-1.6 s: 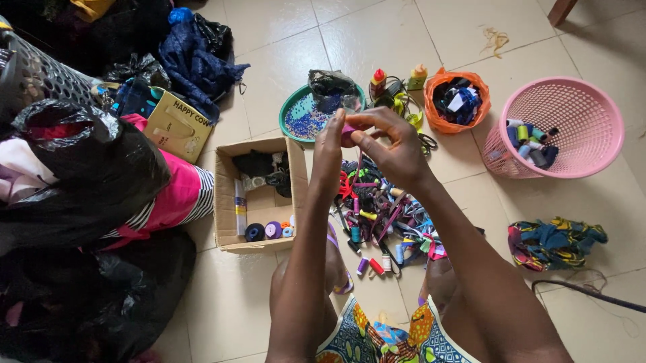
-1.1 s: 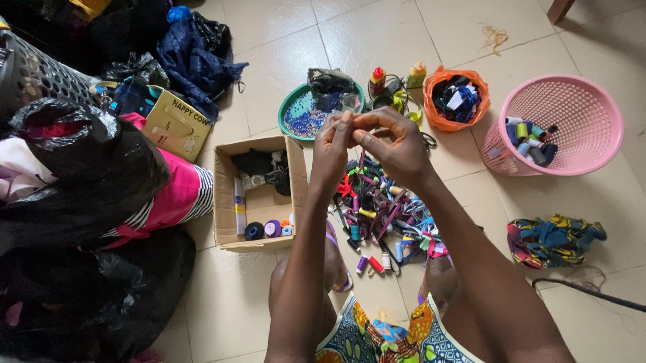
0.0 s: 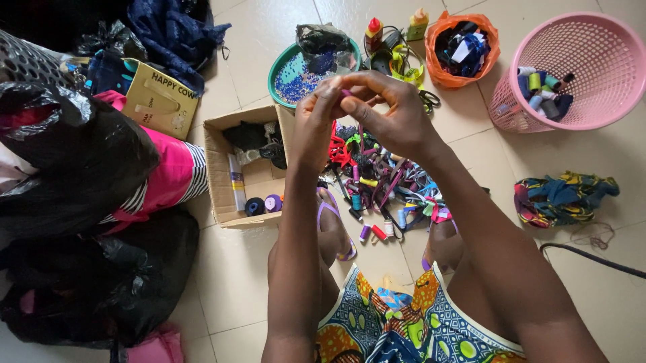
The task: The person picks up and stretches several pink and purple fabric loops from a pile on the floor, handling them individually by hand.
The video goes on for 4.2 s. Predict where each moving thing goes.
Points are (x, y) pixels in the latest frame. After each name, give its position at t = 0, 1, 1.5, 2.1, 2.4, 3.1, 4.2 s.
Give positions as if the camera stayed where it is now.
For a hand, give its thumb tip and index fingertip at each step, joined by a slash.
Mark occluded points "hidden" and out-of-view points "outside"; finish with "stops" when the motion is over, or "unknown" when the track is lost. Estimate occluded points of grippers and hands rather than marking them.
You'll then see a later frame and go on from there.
purple ribbon roll: (342, 99) (325, 105) (319, 100) (317, 88) (320, 78) (336, 80) (343, 101)
left hand: (332, 86)/(350, 82) (306, 78)/(338, 82) (299, 80)/(322, 98) (293, 79)/(331, 75) (302, 80)/(325, 69) (338, 90)/(342, 82) (331, 96)/(354, 82)
right hand: (344, 106)/(339, 82) (348, 109)/(344, 98) (343, 112)/(335, 99) (340, 116)/(334, 101) (343, 114)/(335, 106) (366, 88)/(355, 87) (438, 52)/(439, 35)

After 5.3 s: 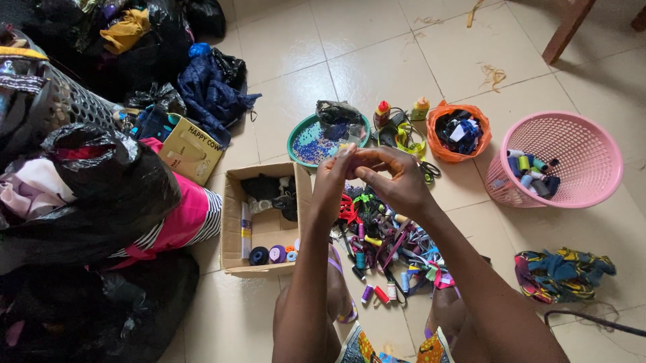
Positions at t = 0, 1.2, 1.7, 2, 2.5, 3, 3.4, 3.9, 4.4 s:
purple ribbon roll: (350, 169) (340, 166) (338, 162) (337, 158) (338, 150) (342, 140) (353, 138) (367, 148) (373, 154)
left hand: (349, 149)/(365, 155) (325, 142)/(352, 146) (322, 142)/(350, 148) (319, 142)/(346, 151) (318, 142)/(345, 140) (339, 146)/(347, 136) (354, 148)/(357, 141) (377, 161)/(368, 153) (379, 161)/(375, 164)
right hand: (359, 172)/(355, 156) (360, 170)/(358, 164) (357, 172)/(355, 164) (357, 170)/(354, 161) (356, 172)/(353, 160) (362, 168)/(353, 162) (378, 151)/(368, 148) (392, 143)/(379, 140) (422, 126)/(403, 117)

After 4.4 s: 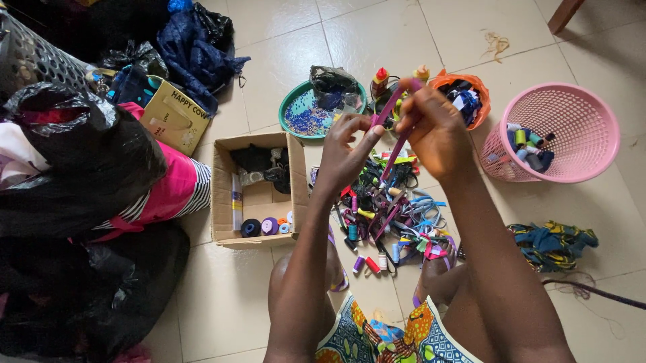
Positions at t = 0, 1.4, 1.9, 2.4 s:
purple ribbon roll: (372, 123) (347, 133) (344, 136) (337, 133)
left hand: (379, 132)/(374, 135) (326, 106)/(349, 113) (334, 111)/(351, 121) (323, 108)/(351, 118)
right hand: (428, 92)/(407, 82) (359, 143)/(354, 116) (364, 133)/(361, 124) (359, 139)/(357, 130)

